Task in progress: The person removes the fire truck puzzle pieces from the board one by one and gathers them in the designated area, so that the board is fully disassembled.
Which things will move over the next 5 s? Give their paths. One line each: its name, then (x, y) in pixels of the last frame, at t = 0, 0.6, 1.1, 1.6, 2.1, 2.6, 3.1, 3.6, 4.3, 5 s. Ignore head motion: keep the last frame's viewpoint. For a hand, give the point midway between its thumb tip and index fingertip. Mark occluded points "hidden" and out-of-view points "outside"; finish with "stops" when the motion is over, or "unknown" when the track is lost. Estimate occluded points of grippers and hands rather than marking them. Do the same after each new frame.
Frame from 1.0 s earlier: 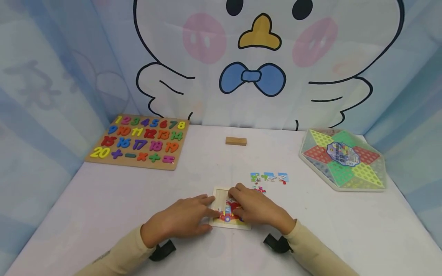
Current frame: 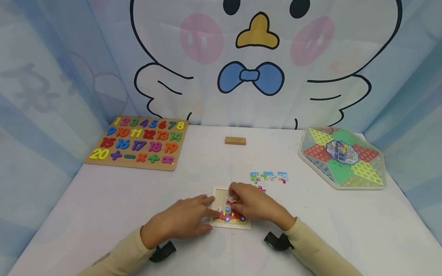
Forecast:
red and blue center puzzle piece: (231, 206) (230, 206) (229, 205) (236, 199) (274, 198) (272, 191) stops
right hand: (232, 202) (233, 200) (231, 201) (237, 190) (275, 189) (272, 184) (270, 185) (270, 185) (268, 174) (240, 208)

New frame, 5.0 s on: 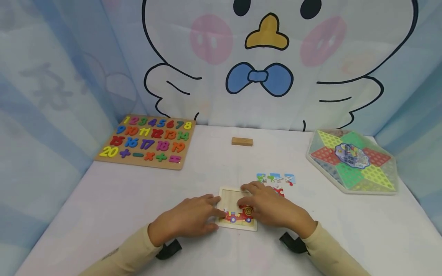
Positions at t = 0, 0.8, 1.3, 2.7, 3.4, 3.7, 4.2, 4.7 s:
puzzle piece with yellow hose reel: (247, 210) (247, 210) (247, 209) (247, 210) (248, 209) (249, 208) (284, 180) (293, 192)
right hand: (246, 209) (246, 207) (247, 206) (247, 205) (249, 206) (250, 204) (283, 181) (293, 192)

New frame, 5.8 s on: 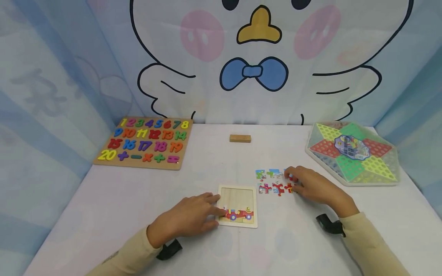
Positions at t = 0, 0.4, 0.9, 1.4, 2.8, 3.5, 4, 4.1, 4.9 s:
puzzle piece with red truck front: (226, 215) (226, 215) (226, 215) (226, 215) (224, 213) (224, 212) (223, 212) (223, 213) (271, 188)
right hand: (288, 184) (288, 182) (289, 173) (235, 205) (227, 212) (226, 210) (225, 210) (224, 210) (271, 185)

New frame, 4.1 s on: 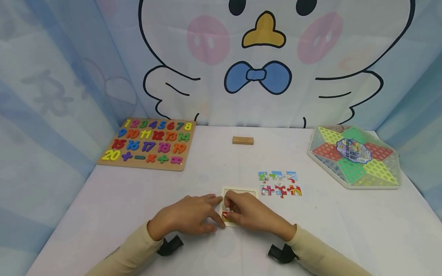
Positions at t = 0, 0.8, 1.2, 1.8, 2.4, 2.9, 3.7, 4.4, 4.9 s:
puzzle piece with red truck front: (227, 214) (274, 189) (270, 204) stops
right hand: (228, 211) (275, 187) (270, 200) (268, 199) (267, 201) (267, 201) (237, 204) (235, 218) (236, 216)

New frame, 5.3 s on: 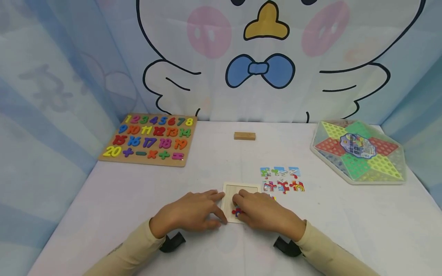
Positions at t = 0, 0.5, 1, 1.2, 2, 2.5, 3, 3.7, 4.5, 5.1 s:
puzzle piece with front wheel: (238, 213) (237, 212) (237, 213) (237, 213) (270, 195) (285, 203) stops
right hand: (238, 211) (238, 212) (239, 211) (239, 210) (267, 193) (285, 202) (283, 200) (283, 199) (282, 197) (248, 200)

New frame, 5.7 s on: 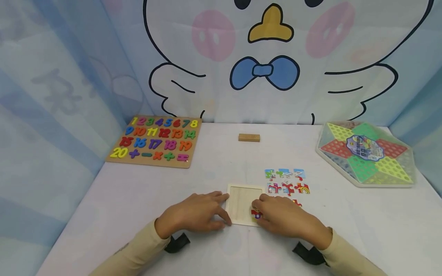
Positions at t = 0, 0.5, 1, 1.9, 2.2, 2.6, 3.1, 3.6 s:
puzzle piece with rear wheel: (257, 215) (257, 213) (257, 213) (291, 199) (313, 201) (310, 201) (309, 201) hidden
right hand: (257, 217) (257, 212) (257, 210) (287, 200) (306, 202) stops

